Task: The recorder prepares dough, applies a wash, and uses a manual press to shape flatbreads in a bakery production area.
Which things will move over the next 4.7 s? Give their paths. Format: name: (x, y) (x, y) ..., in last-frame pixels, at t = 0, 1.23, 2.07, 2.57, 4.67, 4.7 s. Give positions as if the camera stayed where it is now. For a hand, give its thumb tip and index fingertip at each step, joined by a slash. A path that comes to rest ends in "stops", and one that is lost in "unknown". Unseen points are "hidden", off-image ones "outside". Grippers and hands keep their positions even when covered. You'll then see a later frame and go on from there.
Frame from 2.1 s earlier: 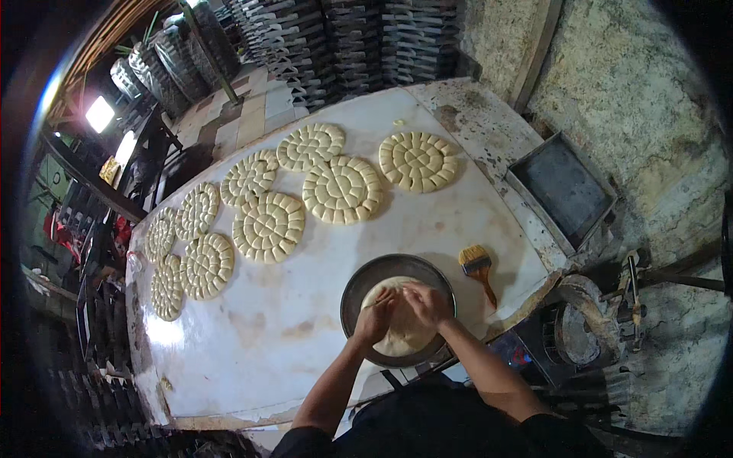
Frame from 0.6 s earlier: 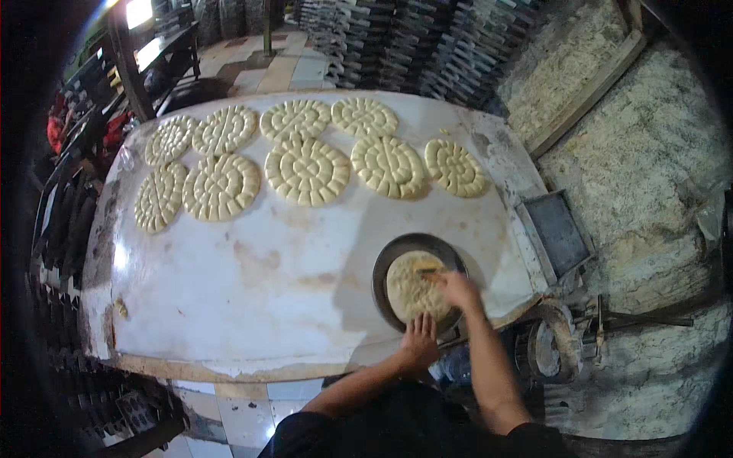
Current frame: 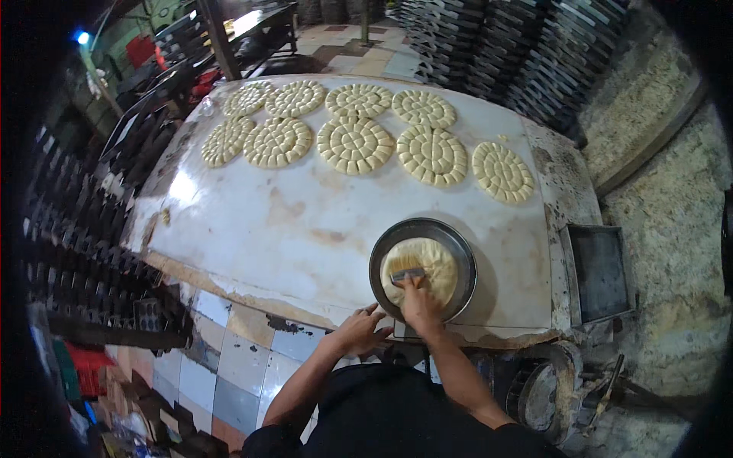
round metal pan with handle: (423, 273) (421, 284) (426, 379) (434, 417) hidden hidden
pastry brush with orange handle: (408, 275) (490, 275) stops
round of dough: (420, 273) (420, 288) (422, 380) (432, 416) hidden hidden
long metal press lever: (662, 401) (662, 401) (662, 401) (662, 401) (631, 432) (618, 437)
short metal press locking handle: (610, 384) (610, 384) (610, 384) (610, 384) (584, 385) (585, 388)
left hand: (390, 333)/(384, 315) (359, 281)/(362, 286) (389, 342)/(384, 343) (444, 374)/(436, 369) (581, 384)/(585, 369) (581, 383)/(584, 367)
right hand: (411, 291)/(411, 271) (451, 333)/(454, 338) (428, 429)/(422, 428) (399, 435)/(399, 432) outside outside

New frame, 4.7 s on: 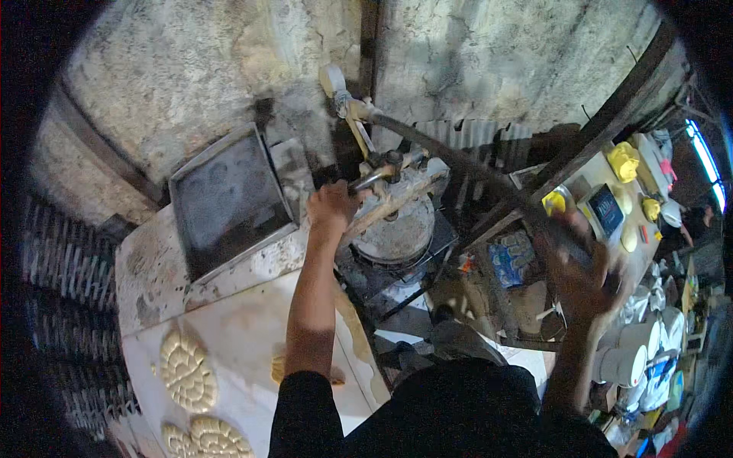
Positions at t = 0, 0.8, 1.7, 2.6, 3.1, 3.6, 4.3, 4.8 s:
long metal press lever: (481, 174) (451, 262) (419, 238) (439, 219) (446, 240) (464, 238) (391, 36) (361, 66)
short metal press locking handle: (372, 177) (368, 197) (350, 182) (350, 182) (350, 182) (362, 171) (375, 162) (352, 168)
left hand: (367, 191)/(345, 193) (369, 196)/(347, 204) (454, 270)/(445, 263) (491, 272)/(492, 286) (482, 299)/(484, 297) (339, 173)/(332, 181) (360, 163)/(349, 168) (456, 435)/(456, 430)
right hand: (622, 252)/(598, 222) (510, 333)/(521, 336) (465, 327)/(468, 323) (478, 318)/(475, 316) (509, 323)/(500, 323) (489, 336)/(495, 331) outside (436, 224)/(434, 224)

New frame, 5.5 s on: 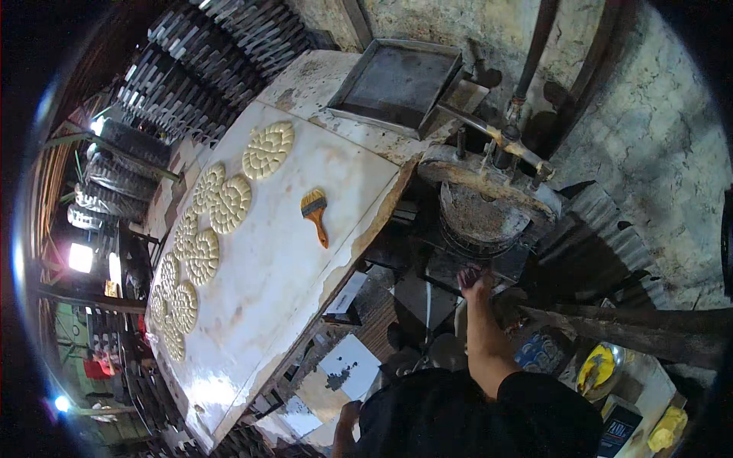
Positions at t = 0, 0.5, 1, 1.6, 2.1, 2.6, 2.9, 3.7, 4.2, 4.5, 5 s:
round metal pan with handle: (479, 243) (443, 260) (412, 305) (202, 242) (235, 144) (238, 185) (252, 274) (265, 281) stops
pastry brush with orange handle: (315, 213) (315, 213) (315, 213) (315, 213) (315, 213) (315, 213) (315, 213) (399, 294) (538, 389) (596, 371) (429, 295)
round of dough: hidden (441, 264) (410, 304) (295, 240) (234, 147) (236, 137) stops
left hand: (361, 398)/(361, 399) (393, 297)/(395, 292) (354, 310)/(361, 313) (282, 249)/(288, 235) (227, 161)/(230, 155) (265, 267)/(280, 265) (245, 315)/(248, 314) (273, 340)/(258, 337) (315, 289)/(313, 292) (326, 309)/(329, 319) (259, 333)/(260, 329)
right hand: (494, 263)/(477, 260) (492, 281)/(484, 287) (489, 313)/(483, 328) (206, 298)/(217, 306) (243, 133)/(239, 153) (256, 182)/(258, 202) (269, 236)/(280, 243) (427, 275)/(429, 273) (550, 394)/(547, 393) (604, 374)/(606, 371) (442, 310)/(444, 299)

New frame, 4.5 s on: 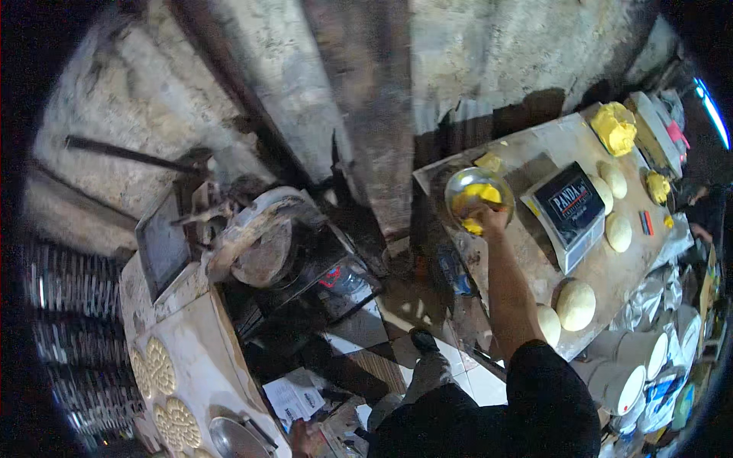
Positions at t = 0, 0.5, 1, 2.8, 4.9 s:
pastry brush with orange handle: (478, 207) (293, 340) (228, 457) (204, 365) (204, 365)
round of dough: (546, 325) (546, 325) (546, 325) (546, 325) outside
left hand: (281, 417)/(287, 420) outside outside (287, 438)/(276, 437) unknown
right hand: (486, 199)/(484, 196) (302, 338)/(296, 331) (231, 457)/(229, 457) (509, 383)/(505, 385) unknown

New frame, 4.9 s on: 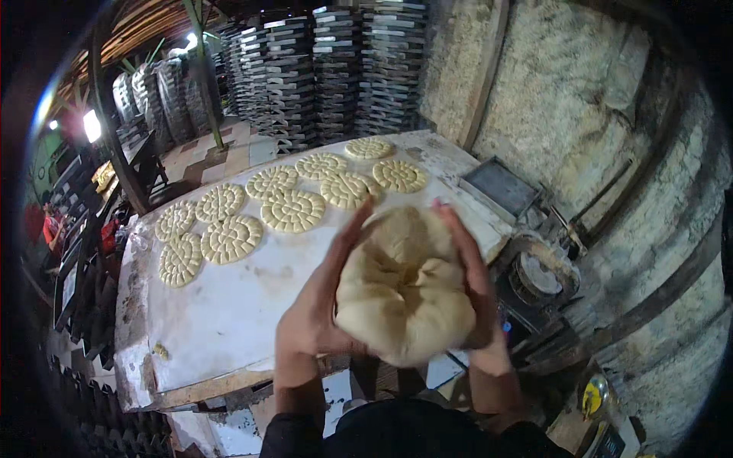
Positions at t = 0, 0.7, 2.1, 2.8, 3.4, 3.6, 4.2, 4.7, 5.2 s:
round of dough: (404, 284) (383, 287) (314, 289) (325, 307) (393, 259) (400, 223) (382, 247) (387, 254) (389, 260)
left hand: (388, 344)/(365, 216) (367, 265)/(360, 254) (301, 270)/(302, 273) (296, 310)/(302, 316) (369, 231)/(376, 232) (391, 218)/(392, 207) (398, 255)/(395, 241) (396, 264)/(392, 249) (404, 273)/(398, 257)
right hand: (449, 282)/(450, 217) (365, 254)/(354, 245) (313, 263)/(308, 269) (342, 274)/(339, 288) (408, 244)/(402, 248) (409, 228)/(410, 206) (390, 237)/(385, 226) (379, 250)/(371, 236) (385, 264)/(380, 241)

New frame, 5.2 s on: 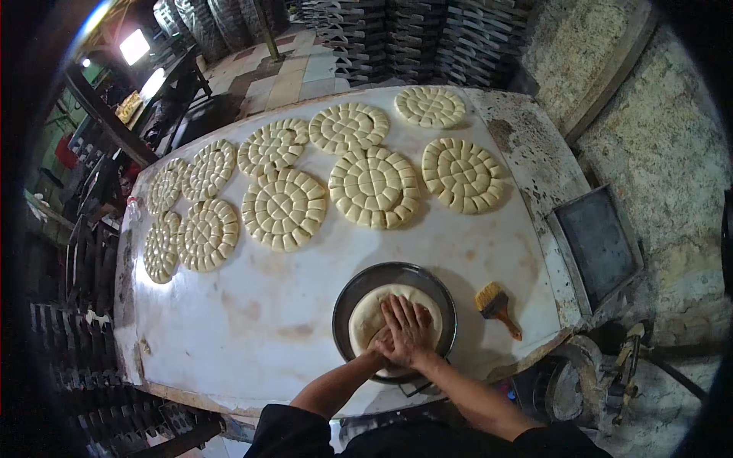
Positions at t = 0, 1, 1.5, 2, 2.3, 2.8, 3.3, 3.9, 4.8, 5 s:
pastry brush with orange handle: (497, 308) (497, 308) (497, 308) (491, 300) (419, 314) (390, 296) (381, 315) (402, 355) (462, 283) (497, 291)
left hand: (412, 338)/(413, 312) (392, 322)/(389, 298) (400, 327)/(395, 310) (416, 359)/(412, 346) (410, 372)/(404, 352) (335, 382)/(328, 361) (330, 378)/(323, 359) (358, 383)/(339, 371) (338, 338)/(332, 316) (304, 341)/(293, 318)
right hand: (382, 339)/(387, 302) (390, 315)/(388, 293) (472, 292)/(475, 287) (488, 327)/(496, 305) (426, 323)/(423, 307) (406, 306)/(410, 293) (392, 330)/(388, 314) (415, 365)/(399, 352) (467, 295)/(472, 284) (495, 308)/(506, 297)

